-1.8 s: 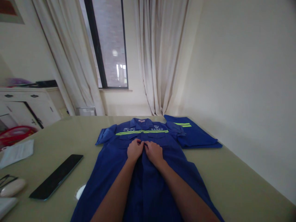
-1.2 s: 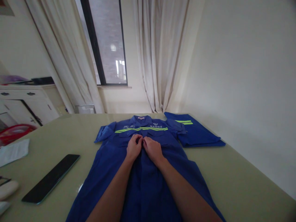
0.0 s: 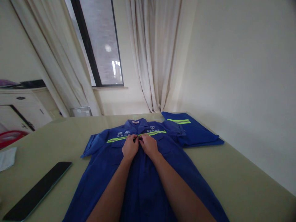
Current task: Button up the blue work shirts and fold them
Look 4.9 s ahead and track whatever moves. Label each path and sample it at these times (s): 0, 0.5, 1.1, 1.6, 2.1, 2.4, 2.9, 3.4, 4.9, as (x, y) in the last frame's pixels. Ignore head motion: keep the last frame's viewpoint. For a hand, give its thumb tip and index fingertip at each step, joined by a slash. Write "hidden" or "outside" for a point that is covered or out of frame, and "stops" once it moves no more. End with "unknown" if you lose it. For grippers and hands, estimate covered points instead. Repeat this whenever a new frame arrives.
lighter blue work shirt with neon stripes and two chest logos: (141, 162) (139, 162) (138, 162) (138, 161) (144, 171) (140, 181) (101, 135) (89, 142) (89, 142)
darker blue work shirt with neon stripes and one chest logo: (193, 130) (193, 130) (193, 130) (193, 130) (193, 130) (193, 130) (191, 131) (175, 158) (145, 152)
left hand: (137, 138)/(138, 138) (137, 136)/(137, 137) (136, 136)/(137, 136) (138, 138)/(141, 135) (144, 155)/(148, 148) (138, 163)/(142, 163) (106, 131)/(109, 126) (166, 184)/(166, 156) (103, 144)/(99, 137)
right hand: (140, 141)/(140, 139) (140, 138)/(140, 140) (138, 139)/(137, 140) (142, 136)/(140, 134) (162, 138)/(158, 138) (185, 143)/(184, 137) (186, 146)/(183, 144) unknown

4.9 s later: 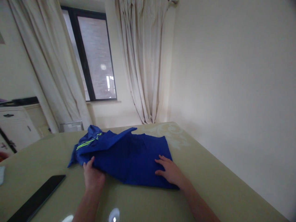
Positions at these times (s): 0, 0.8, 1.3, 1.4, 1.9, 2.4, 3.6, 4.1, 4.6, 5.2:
darker blue work shirt with neon stripes and one chest logo: (134, 159) (146, 164) (147, 163) (148, 164) (152, 168) (150, 159) (145, 172) (147, 170) (150, 179) (149, 168)
left hand: (96, 154)/(93, 149) (111, 156)/(113, 157) (120, 167)/(121, 167) (121, 164)/(122, 165) (134, 174)/(131, 161) (145, 169)/(140, 159) unknown
right hand: (157, 171)/(156, 160) (179, 153)/(178, 153) (180, 148)/(182, 146) (180, 147)/(185, 147) (178, 149)/(179, 149) (162, 159)/(161, 154) (192, 183)/(181, 171) (205, 180)/(201, 173) (177, 167)/(174, 162) (188, 138)/(191, 136)

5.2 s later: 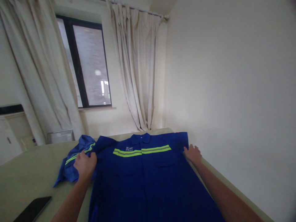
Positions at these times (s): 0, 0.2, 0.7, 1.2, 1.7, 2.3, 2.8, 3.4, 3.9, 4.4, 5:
darker blue work shirt with neon stripes and one chest logo: (145, 180) (144, 182) (142, 173) (143, 172) (144, 173) (145, 173) (144, 173) (139, 171) stops
right hand: (184, 146)/(186, 143) (171, 162)/(172, 154) (138, 178)/(139, 165) (140, 167)/(139, 159) (142, 188)/(139, 180) (150, 179)/(145, 176) (149, 174)/(149, 172) (149, 192)/(139, 185) (136, 214)/(141, 193) (141, 188)/(144, 186) (140, 189)/(140, 187)

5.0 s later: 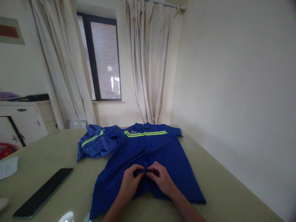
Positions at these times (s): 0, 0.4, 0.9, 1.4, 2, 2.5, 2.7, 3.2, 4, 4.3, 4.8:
darker blue work shirt with neon stripes and one chest logo: (146, 160) (146, 160) (146, 163) (146, 163) (146, 164) (146, 165) (147, 168) (148, 167) (148, 167) (148, 168) (149, 169)
left hand: (144, 171)/(145, 170) (145, 173)/(148, 174) (143, 173)/(145, 179) (143, 170)/(145, 171) (144, 168)/(146, 170) (146, 180)/(149, 170) (146, 180)/(150, 178) (146, 166)/(148, 168) (146, 164)/(147, 165) (145, 163)/(147, 163) (150, 176)/(151, 167)
right hand: (147, 173)/(147, 172) (150, 170)/(147, 170) (157, 158)/(156, 172) (150, 176)/(148, 174) (148, 170)/(148, 174) (152, 171)/(147, 167) (153, 168)/(152, 170) (156, 166)/(152, 166) (151, 164)/(149, 167) (151, 162)/(150, 166) (156, 164)/(153, 157)

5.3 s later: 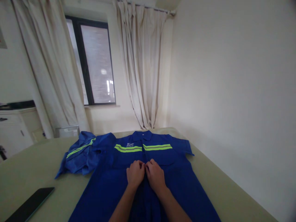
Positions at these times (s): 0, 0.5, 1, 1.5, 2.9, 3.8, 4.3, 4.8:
darker blue work shirt with neon stripes and one chest logo: (145, 176) (145, 179) (146, 184) (145, 179) (145, 183) (144, 185) (143, 187) (144, 190)
left hand: (143, 163)/(143, 165) (143, 165)/(146, 162) (144, 175)/(146, 172) (142, 159)/(143, 160) (142, 150)/(142, 150) (141, 148)/(142, 149) stops
right hand: (147, 165)/(146, 168) (151, 163)/(149, 163) (144, 162)/(143, 160) (146, 159)/(145, 161) (144, 149)/(143, 151) stops

